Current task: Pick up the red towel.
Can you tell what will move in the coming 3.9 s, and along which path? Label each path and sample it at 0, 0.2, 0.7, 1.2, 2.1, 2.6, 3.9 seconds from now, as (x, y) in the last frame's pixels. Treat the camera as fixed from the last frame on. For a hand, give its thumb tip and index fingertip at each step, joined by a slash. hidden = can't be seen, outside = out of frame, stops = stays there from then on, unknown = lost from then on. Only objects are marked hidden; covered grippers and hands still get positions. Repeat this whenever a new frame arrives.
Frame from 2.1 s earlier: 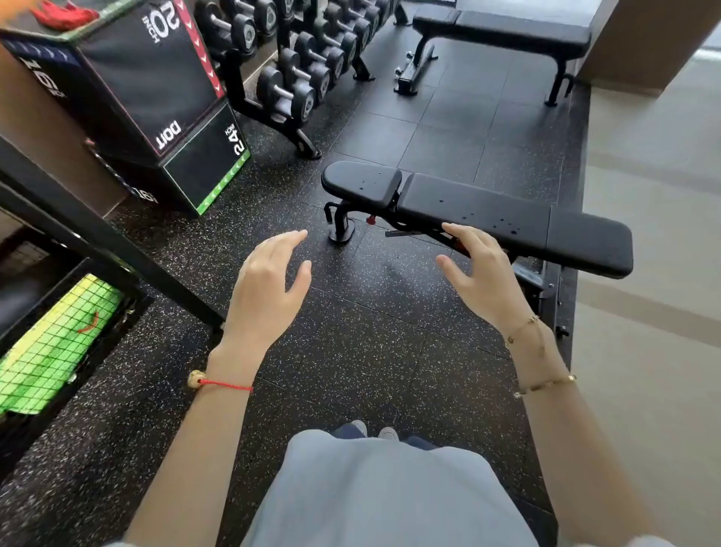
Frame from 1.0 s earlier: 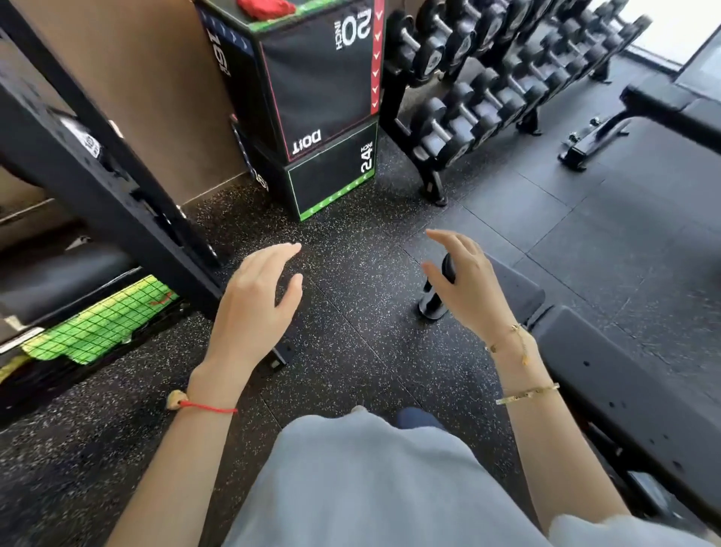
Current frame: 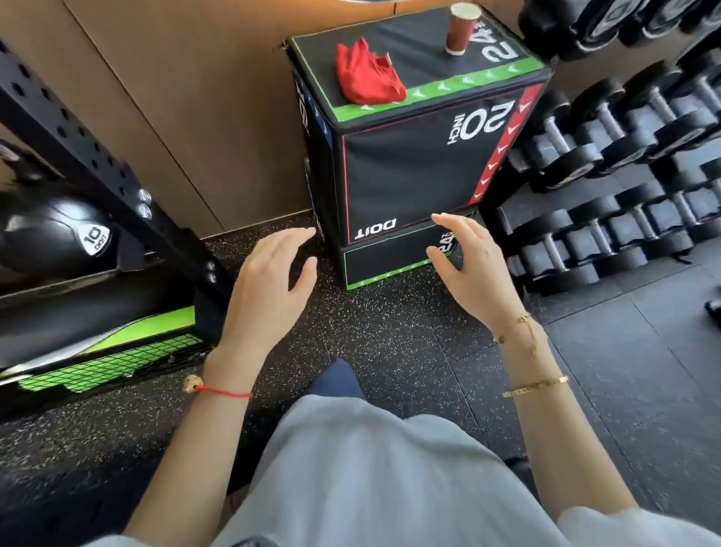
red towel: (367, 76) (367, 76) (367, 76) (365, 80) (368, 82) (391, 80) (452, 336)
left hand: (308, 258)/(310, 229) (315, 195)/(317, 171) (327, 81)/(326, 66) (336, 89)/(329, 77) (336, 99)/(330, 86) (344, 93)/(343, 83) (428, 252)/(442, 254)
right hand: (433, 248)/(436, 217) (420, 191)/(421, 166) (397, 72)/(399, 58) (373, 72)/(389, 56) (373, 68)/(384, 64) (393, 69)/(401, 59) (446, 323)/(461, 339)

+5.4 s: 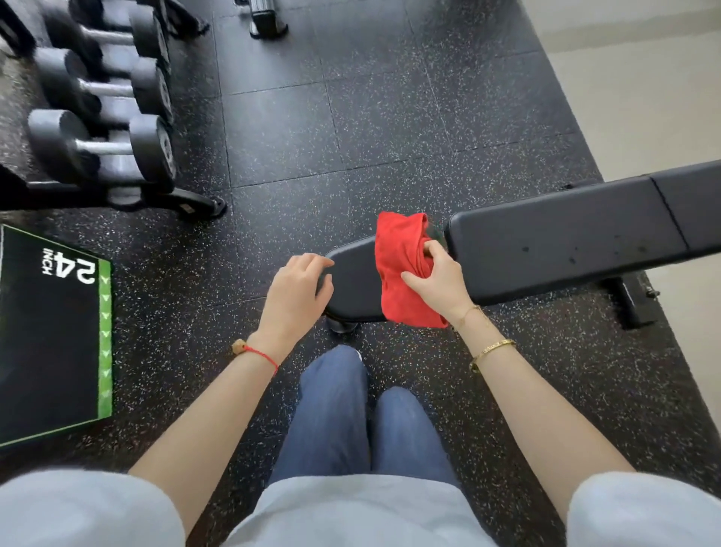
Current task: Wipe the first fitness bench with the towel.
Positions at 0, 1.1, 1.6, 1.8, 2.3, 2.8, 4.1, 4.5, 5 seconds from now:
red towel: (408, 268) (417, 274) (416, 271) (406, 262) (412, 256) (419, 259) (389, 263) (383, 264) (375, 291)
left hand: (324, 277)/(328, 266) (348, 278)/(343, 265) (346, 278)/(343, 264) (345, 278)/(344, 265) (344, 280)/(343, 265) (342, 281)/(341, 268) (337, 282)/(336, 268) (312, 293)/(312, 279) (311, 297)/(309, 283)
right hand: (404, 275)/(414, 258) (396, 281)/(397, 254) (401, 277)/(398, 252) (384, 267)/(380, 244) (392, 255)/(388, 234) (400, 256)/(398, 235) (370, 266)/(362, 245) (364, 265)/(356, 245) (359, 295)/(347, 277)

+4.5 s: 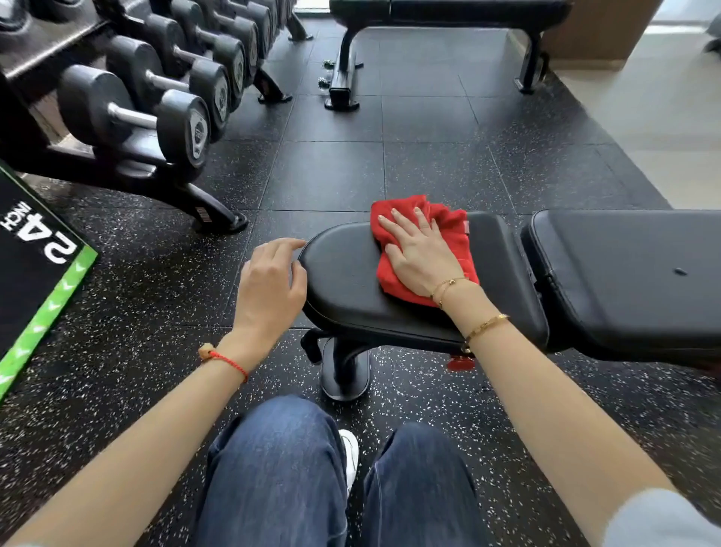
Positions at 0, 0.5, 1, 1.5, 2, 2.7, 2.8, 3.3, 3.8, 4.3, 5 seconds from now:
red towel: (422, 249) (401, 284) (457, 299) (480, 276) (440, 241) (484, 243) (493, 262) (467, 255) (489, 259) (427, 276) (448, 291)
left hand: (294, 265)/(300, 245) (290, 268)/(294, 247) (348, 257)/(351, 242) (349, 262)/(353, 246) (350, 262)/(353, 244) (347, 262)/(353, 245) (348, 263)/(353, 244) (349, 262)/(353, 245) (349, 263)/(353, 244) (320, 259)/(328, 231) (343, 251)/(352, 231)
right hand: (389, 243)/(382, 213) (372, 286)/(358, 252) (428, 296)/(415, 259) (450, 271)/(443, 236) (408, 234)/(402, 206) (468, 231)/(465, 206) (477, 253)/(473, 222) (433, 246)/(431, 214) (465, 248)/(460, 217) (401, 277)/(382, 243) (418, 285)/(407, 250)

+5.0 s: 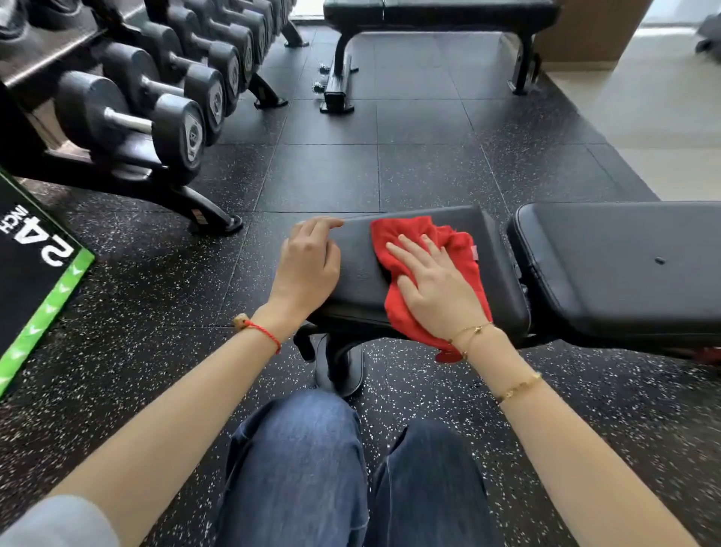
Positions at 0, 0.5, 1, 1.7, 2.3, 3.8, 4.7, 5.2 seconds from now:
red towel: (431, 282) (457, 257) (471, 239) (448, 254) (463, 276) (607, 246) (607, 248) (604, 275)
left hand: (328, 244)/(337, 224) (355, 252)/(357, 238) (353, 252)/(356, 236) (353, 256)/(356, 240) (356, 259)/(361, 240) (512, 269)/(507, 251) (505, 271)/(503, 252) (505, 272)/(502, 253)
right hand: (402, 276)/(391, 242) (431, 255)/(418, 224) (444, 227)/(444, 201) (422, 242)/(420, 216) (455, 271)/(445, 239) (595, 243)/(585, 210) (594, 245)/(580, 215) (592, 269)/(578, 231)

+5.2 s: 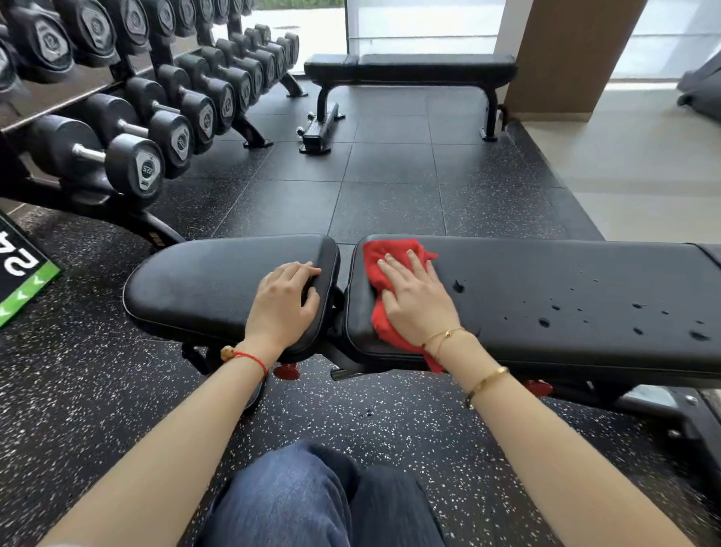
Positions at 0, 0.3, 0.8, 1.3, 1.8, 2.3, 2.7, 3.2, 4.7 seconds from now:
red towel: (402, 297) (407, 285) (425, 275) (459, 302) (372, 293) (452, 276) (417, 293) (472, 277) (533, 289)
left hand: (311, 289)/(316, 273) (310, 290)/(315, 273) (318, 285)/(320, 274) (315, 286)/(320, 275) (313, 288)/(320, 274) (315, 288)/(320, 274) (318, 289)/(321, 274) (386, 288)/(390, 272) (397, 302)/(394, 282)
right hand: (385, 290)/(383, 256) (382, 285)/(385, 250) (403, 267)/(405, 241) (442, 288)/(436, 258) (356, 295)/(344, 270) (436, 264)/(433, 239) (402, 295)/(394, 262) (456, 269)/(454, 242) (517, 276)/(515, 250)

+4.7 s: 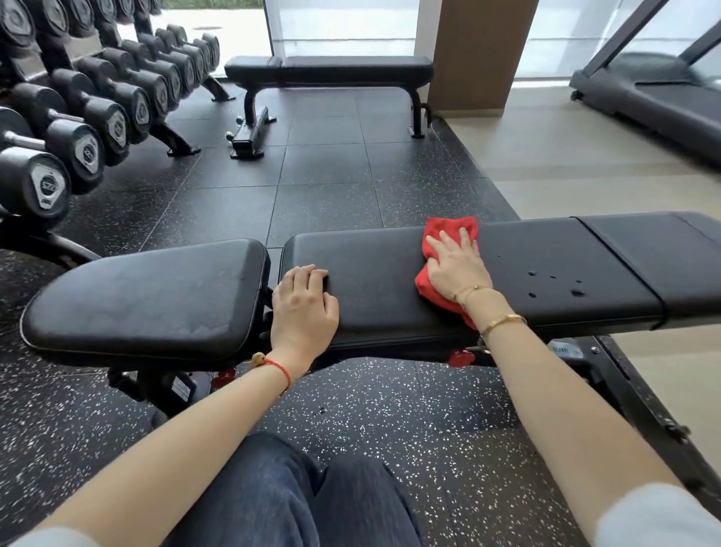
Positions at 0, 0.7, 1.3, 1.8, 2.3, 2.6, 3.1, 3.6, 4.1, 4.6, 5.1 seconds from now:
red towel: (448, 267) (445, 269) (432, 296) (434, 277) (433, 273) (436, 275) (454, 260) (491, 262) (510, 278) (474, 269) (491, 248)
left hand: (325, 294)/(322, 275) (325, 294)/(323, 276) (323, 295)/(324, 278) (339, 289)/(340, 266) (376, 284)/(373, 267) (390, 283)/(385, 266) (396, 281)/(389, 271) (395, 280)/(394, 270) (394, 279)/(397, 268) (397, 278)/(397, 268) (406, 272)/(401, 262)
right hand: (433, 258)/(430, 234) (430, 258)/(425, 234) (420, 290)/(406, 261) (422, 272)/(415, 245) (424, 271)/(416, 245) (424, 272)/(417, 245) (441, 255)/(434, 231) (480, 258)/(466, 233) (501, 275)/(481, 248) (466, 273)/(447, 247) (481, 249)/(467, 225)

